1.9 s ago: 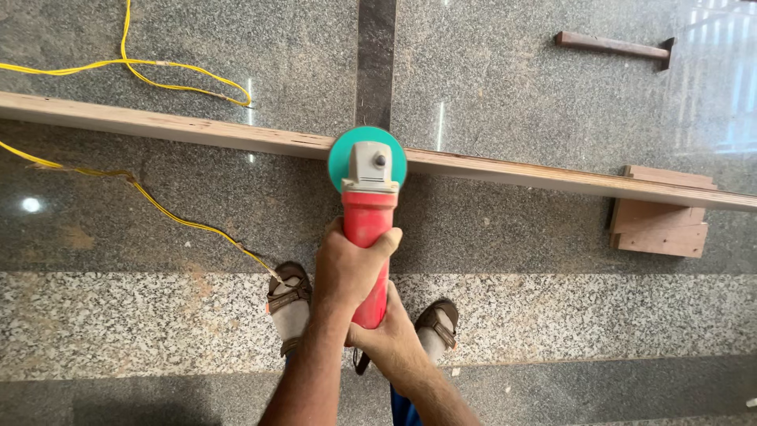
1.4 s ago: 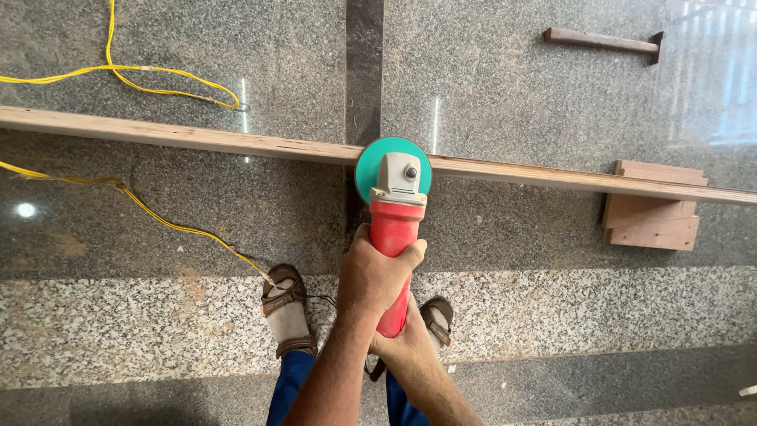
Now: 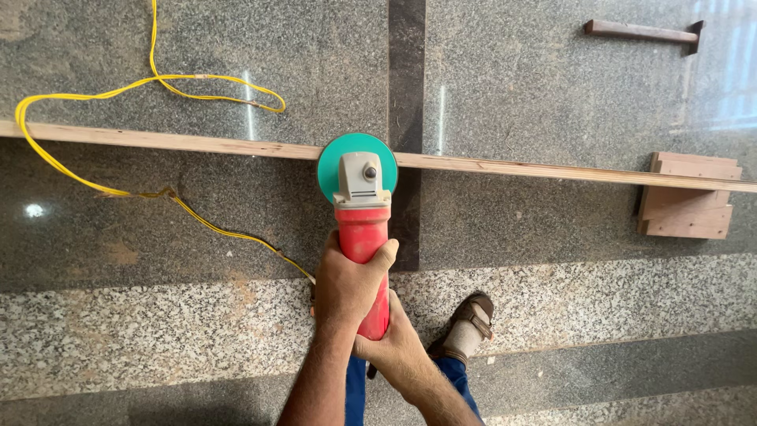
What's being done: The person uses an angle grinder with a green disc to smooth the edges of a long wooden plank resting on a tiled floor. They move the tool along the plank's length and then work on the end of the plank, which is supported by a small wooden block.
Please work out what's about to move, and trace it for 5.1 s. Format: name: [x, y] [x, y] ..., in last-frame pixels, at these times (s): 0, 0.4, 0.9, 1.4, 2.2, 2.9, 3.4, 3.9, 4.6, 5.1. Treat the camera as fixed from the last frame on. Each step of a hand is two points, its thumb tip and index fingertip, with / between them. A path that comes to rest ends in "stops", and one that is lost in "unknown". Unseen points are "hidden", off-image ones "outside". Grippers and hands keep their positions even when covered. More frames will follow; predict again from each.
red angle grinder with green disc: [363, 225] [363, 225] [374, 264] [391, 306] [389, 253] [396, 271] stops
left hand: [394, 244]/[364, 235] [397, 245]/[367, 235] [411, 284]/[386, 265] [382, 337]/[383, 333] outside/[383, 404] [285, 363]/[290, 337] unknown
right hand: [340, 333]/[360, 292] [346, 334]/[362, 296] [376, 370]/[368, 324] [396, 387]/[397, 355] [372, 295]/[400, 267] [610, 224]/[604, 230] unknown

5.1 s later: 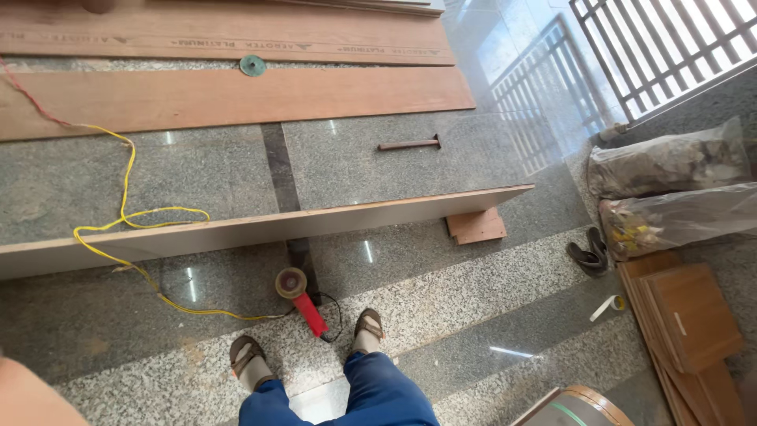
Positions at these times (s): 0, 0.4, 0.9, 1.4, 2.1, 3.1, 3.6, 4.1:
red angle grinder with green disc: [300, 301] [300, 301] [300, 301] [317, 203] [310, 211] [308, 180] [302, 171] [305, 173]
left hand: [314, 271]/[300, 191] [290, 278]/[284, 266] [349, 384]/[344, 388] [316, 347]/[315, 351] [329, 270]/[324, 273] [328, 234]/[317, 232] [321, 235]/[307, 233] [318, 231]/[304, 232]
right hand: [621, 145]/[597, 135] [368, 262]/[362, 257] [354, 336]/[375, 309] [320, 313]/[332, 299] [340, 325]/[340, 317] [326, 282]/[326, 274] [317, 282]/[319, 276] [319, 281]/[315, 272]

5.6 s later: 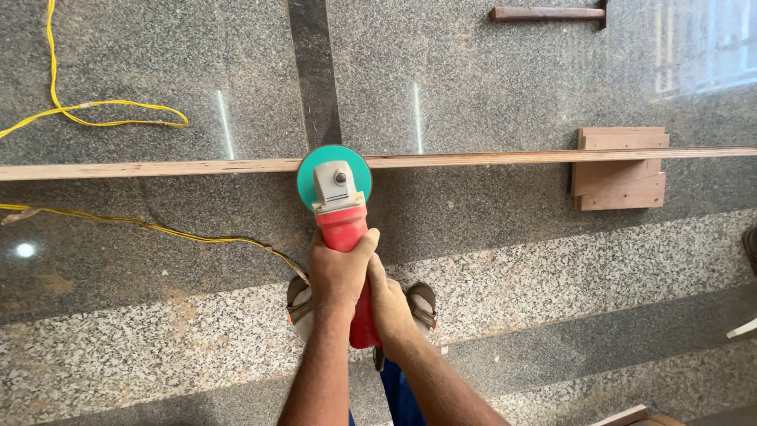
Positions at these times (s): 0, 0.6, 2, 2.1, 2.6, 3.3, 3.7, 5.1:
red angle grinder with green disc: [343, 230] [376, 225] [397, 227] [398, 226] [365, 227] [398, 222] [361, 221] [374, 221]
left hand: [376, 230]/[351, 222] [407, 226]/[382, 218] [424, 230]/[394, 225] [425, 230]/[394, 225] [394, 229]/[365, 220] [426, 231]/[394, 220] [389, 222]/[363, 218] [400, 226]/[369, 217]
right hand: [379, 258]/[349, 281] [405, 248]/[375, 266] [428, 253]/[399, 263] [427, 253]/[397, 262] [396, 253]/[365, 271] [426, 255]/[400, 267] [396, 250]/[373, 272] [407, 251]/[379, 263]

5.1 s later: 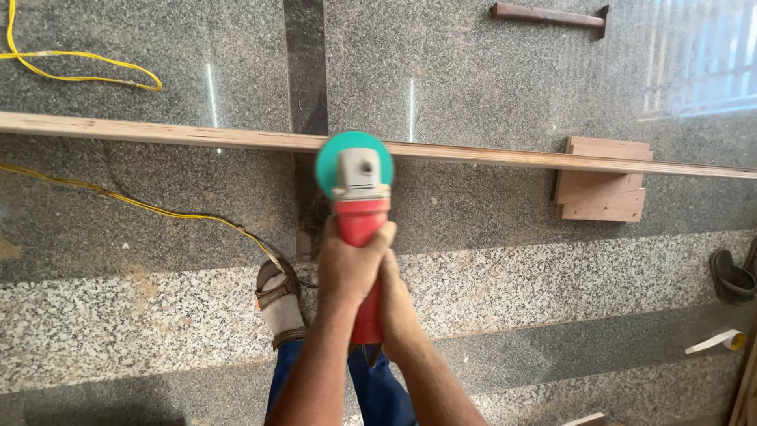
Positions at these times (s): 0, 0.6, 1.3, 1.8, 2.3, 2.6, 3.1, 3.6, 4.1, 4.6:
red angle grinder with green disc: [363, 220] [334, 219] [356, 223] [381, 233] [378, 233] [362, 231] [324, 236] [387, 238] [436, 235] [395, 223]
left hand: [389, 228]/[358, 215] [363, 222]/[337, 216] [385, 229]/[359, 222] [408, 243]/[380, 229] [407, 240]/[379, 231] [391, 238]/[363, 224] [355, 236]/[325, 223] [419, 245]/[389, 233] [467, 246]/[431, 230] [427, 227]/[396, 217]
right hand: [394, 254]/[364, 263] [369, 251]/[340, 274] [389, 257]/[364, 276] [409, 267]/[375, 274] [407, 266]/[379, 272] [394, 265]/[371, 282] [361, 265]/[332, 283] [417, 270]/[390, 276] [462, 272]/[426, 280] [428, 258]/[397, 264]

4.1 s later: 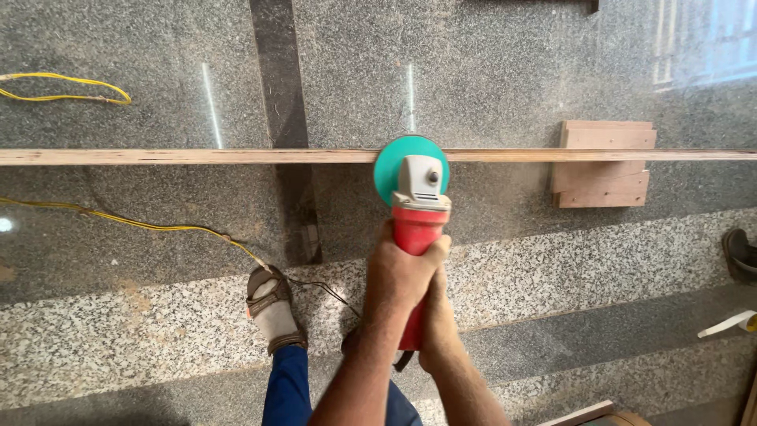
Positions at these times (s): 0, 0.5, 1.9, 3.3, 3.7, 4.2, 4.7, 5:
red angle grinder with green disc: [418, 228] [372, 219] [525, 206] [531, 204] [497, 201] [438, 203] [437, 214] [479, 223]
left hand: [446, 240]/[411, 224] [402, 223]/[373, 213] [565, 220]/[514, 203] [565, 220]/[519, 205] [533, 216]/[485, 202] [473, 213]/[433, 205] [474, 222]/[442, 209] [507, 238]/[472, 229]
right hand: [445, 267]/[412, 274] [407, 254]/[380, 260] [552, 244]/[495, 249] [562, 243]/[506, 245] [527, 239]/[473, 245] [472, 237]/[435, 247] [471, 246]/[435, 250] [507, 256]/[468, 262]

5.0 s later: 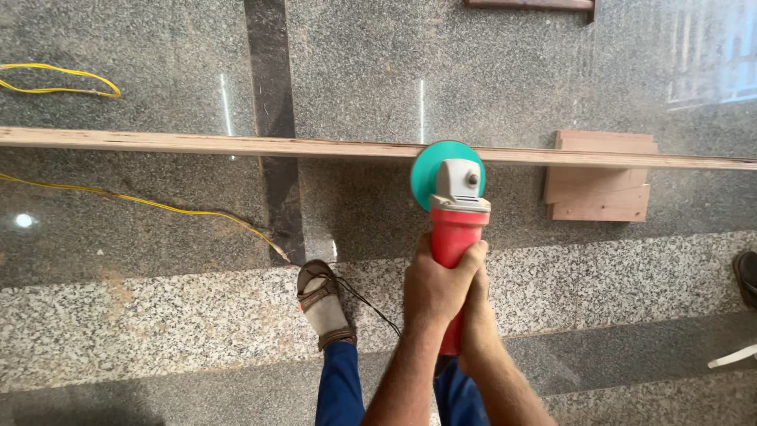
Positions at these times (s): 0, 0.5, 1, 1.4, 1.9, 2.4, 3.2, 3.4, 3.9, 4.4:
red angle grinder with green disc: [457, 231] [392, 226] [378, 222] [458, 222] [378, 215] [345, 233] [349, 236] [419, 231] [355, 211] [362, 234]
left hand: [480, 246]/[449, 237] [420, 238]/[395, 233] [409, 230]/[388, 224] [485, 238]/[450, 230] [402, 226]/[375, 225] [367, 243]/[350, 239] [371, 244]/[359, 241] [438, 251]/[409, 235] [377, 224]/[362, 227] [386, 245]/[364, 242]
right hand: [485, 266]/[449, 273] [426, 257]/[391, 272] [416, 250]/[381, 265] [481, 261]/[433, 265] [409, 248]/[379, 259] [380, 264]/[352, 289] [386, 263]/[356, 289] [443, 273]/[406, 281] [387, 244]/[354, 261] [396, 266]/[367, 279]

